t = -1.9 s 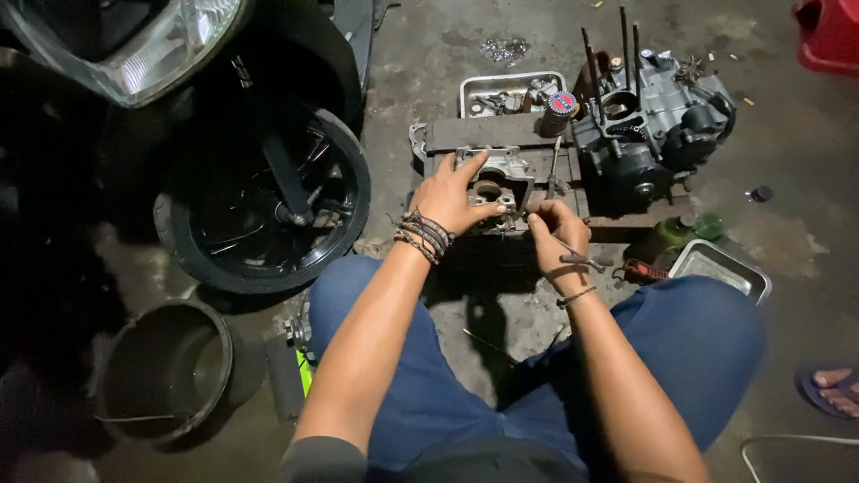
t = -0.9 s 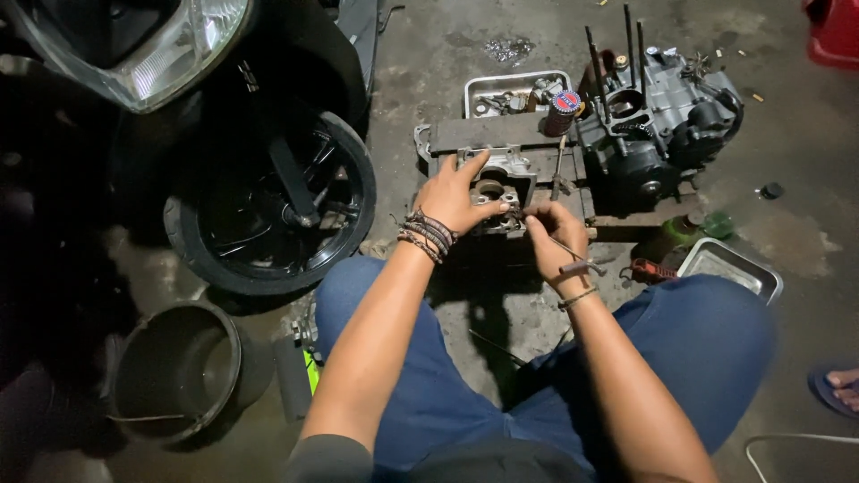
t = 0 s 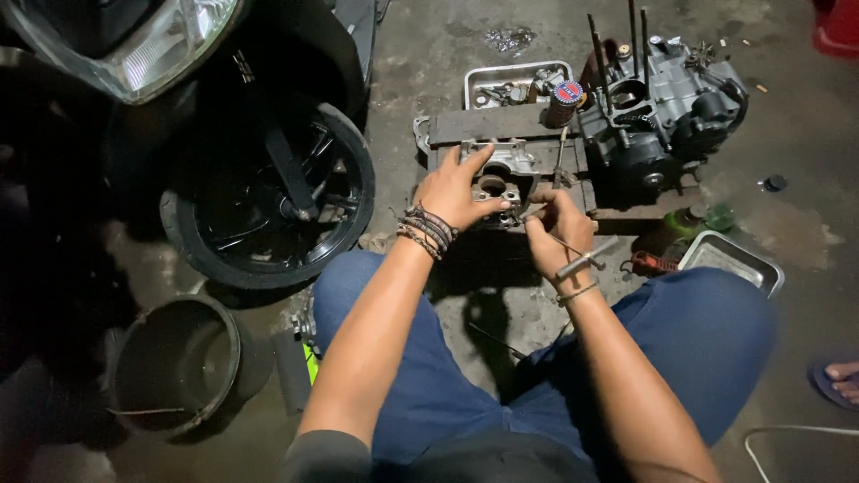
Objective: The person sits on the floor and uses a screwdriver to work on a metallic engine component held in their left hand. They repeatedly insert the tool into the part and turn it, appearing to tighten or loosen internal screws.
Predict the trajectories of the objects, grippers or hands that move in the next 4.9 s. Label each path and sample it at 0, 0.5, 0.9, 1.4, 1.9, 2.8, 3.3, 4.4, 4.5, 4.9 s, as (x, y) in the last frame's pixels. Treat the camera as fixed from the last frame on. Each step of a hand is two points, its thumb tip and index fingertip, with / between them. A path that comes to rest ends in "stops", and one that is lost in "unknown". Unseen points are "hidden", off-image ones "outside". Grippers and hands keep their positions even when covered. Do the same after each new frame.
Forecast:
left hand: (504, 206)/(491, 145) (506, 200)/(489, 144) (508, 201)/(490, 144) (509, 198)/(489, 143) (511, 199)/(491, 144) (514, 200)/(495, 143) (513, 202)/(498, 142) (508, 201)/(492, 143) (507, 197)/(488, 140) (505, 188)/(480, 138)
right hand: (536, 218)/(537, 200) (533, 218)/(539, 189) (524, 214)/(525, 189) (535, 221)/(532, 193) (536, 222)/(536, 183) (541, 223)/(540, 189) (533, 217)/(531, 188) (524, 213)/(527, 182) (528, 221)/(531, 187) (541, 215)/(544, 189)

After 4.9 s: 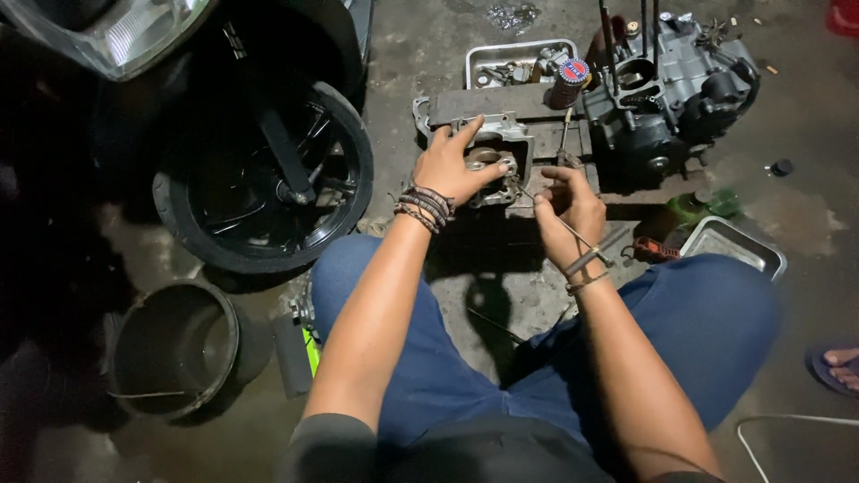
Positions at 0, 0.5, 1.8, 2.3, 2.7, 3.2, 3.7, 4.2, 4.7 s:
metal T-handle tool: (570, 229) (570, 232) (554, 229) (555, 237) (560, 236) (555, 239) (562, 231) stops
left hand: (504, 172)/(479, 119) (504, 172)/(480, 119) (503, 175)/(481, 120) (507, 174)/(482, 123) (509, 181)/(486, 125) (508, 181)/(485, 123) (502, 183)/(477, 125) (506, 190)/(482, 128) (506, 193)/(487, 127)
right hand: (541, 199)/(544, 173) (536, 198)/(538, 173) (528, 191)/(530, 177) (529, 193)/(530, 184) (531, 198)/(532, 185) (531, 196)/(527, 189) (533, 197)/(530, 189) (533, 199)/(528, 189) (537, 200)/(535, 191)

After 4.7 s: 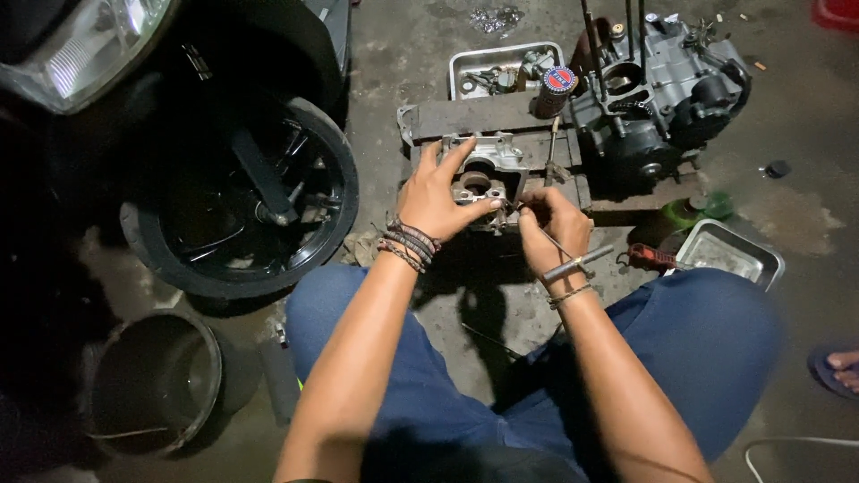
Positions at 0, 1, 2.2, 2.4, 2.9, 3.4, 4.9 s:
left hand: (496, 206)/(473, 138) (495, 202)/(471, 137) (491, 191)/(464, 121) (490, 191)/(463, 122) (490, 194)/(460, 126) (486, 191)/(462, 129) (492, 199)/(474, 132)

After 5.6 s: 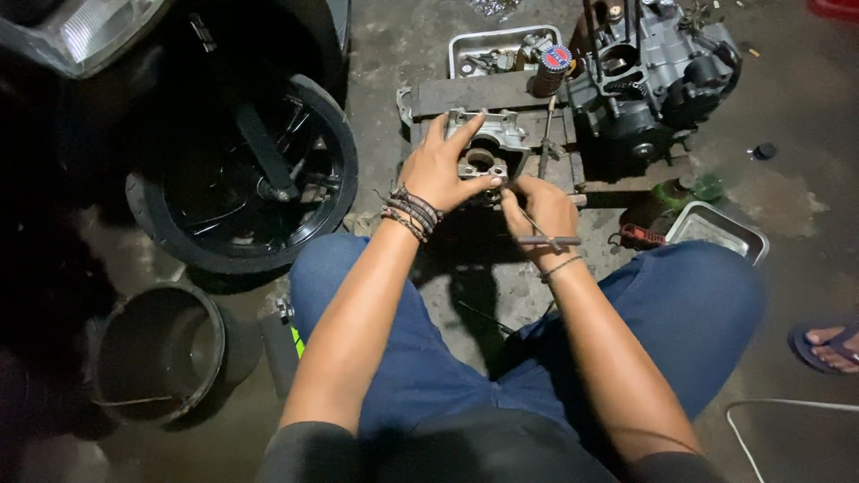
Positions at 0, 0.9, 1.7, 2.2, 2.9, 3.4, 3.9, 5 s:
metal T-handle tool: (533, 223) (539, 228) (541, 224) (546, 222) (553, 217) (549, 220) (549, 213) (540, 226)
right hand: (509, 193)/(514, 202) (514, 198)/(522, 211) (517, 195)/(520, 206) (522, 193)/(521, 205) (526, 196)/(527, 204) (527, 192)/(524, 201) (525, 195)/(522, 199) (511, 191)/(516, 194)

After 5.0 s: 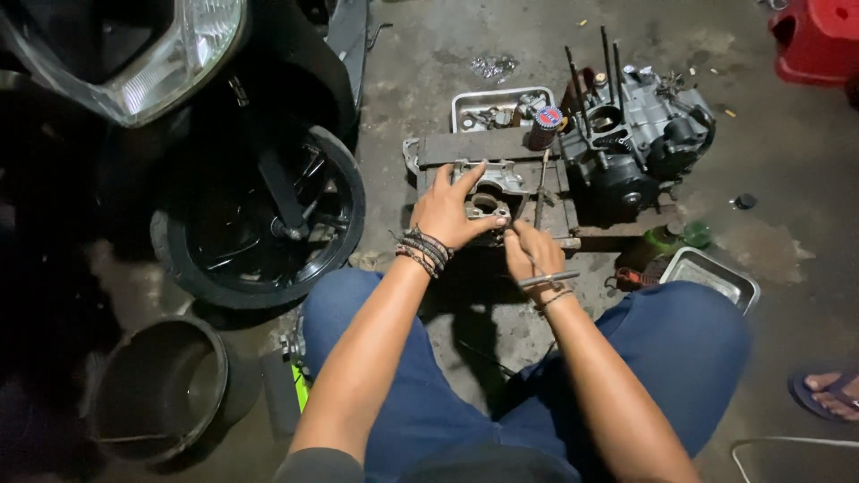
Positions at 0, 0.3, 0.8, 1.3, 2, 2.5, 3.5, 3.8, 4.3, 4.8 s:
left hand: (501, 223)/(483, 164) (501, 221)/(480, 164) (497, 222)/(479, 165) (498, 218)/(475, 162) (498, 214)/(473, 162) stops
right hand: (507, 233)/(511, 237) (518, 237)/(520, 247) (514, 240)/(519, 253) (512, 238)/(520, 255) (506, 233)/(514, 248) (505, 234)/(511, 248) (517, 226)/(523, 249) (513, 229)/(520, 250) (513, 228)/(523, 250) (509, 235)/(518, 255)

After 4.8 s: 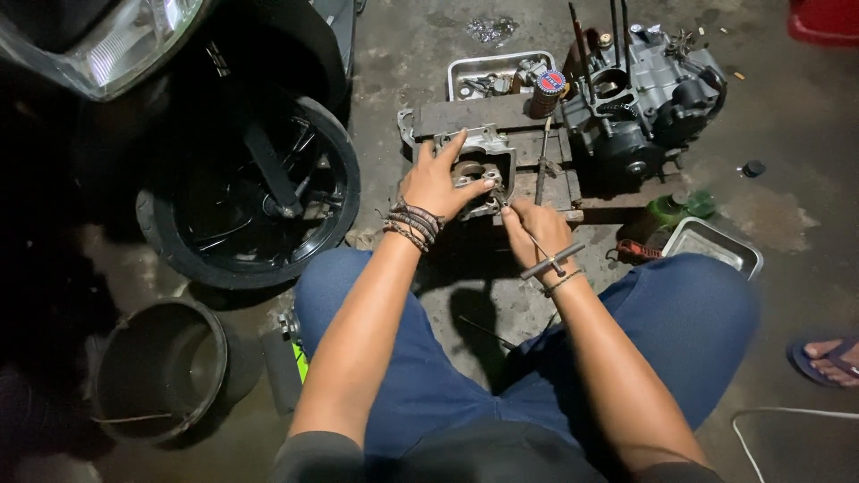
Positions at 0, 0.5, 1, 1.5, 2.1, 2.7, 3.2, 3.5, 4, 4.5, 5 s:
left hand: (490, 186)/(462, 131) (494, 192)/(473, 134) (496, 191)/(473, 133) (494, 194)/(477, 133) (493, 194)/(474, 132) (495, 193)/(475, 133) (495, 197)/(478, 135) (494, 195)/(478, 133) (494, 198)/(482, 134) (495, 200)/(485, 137) (491, 180)/(459, 133)

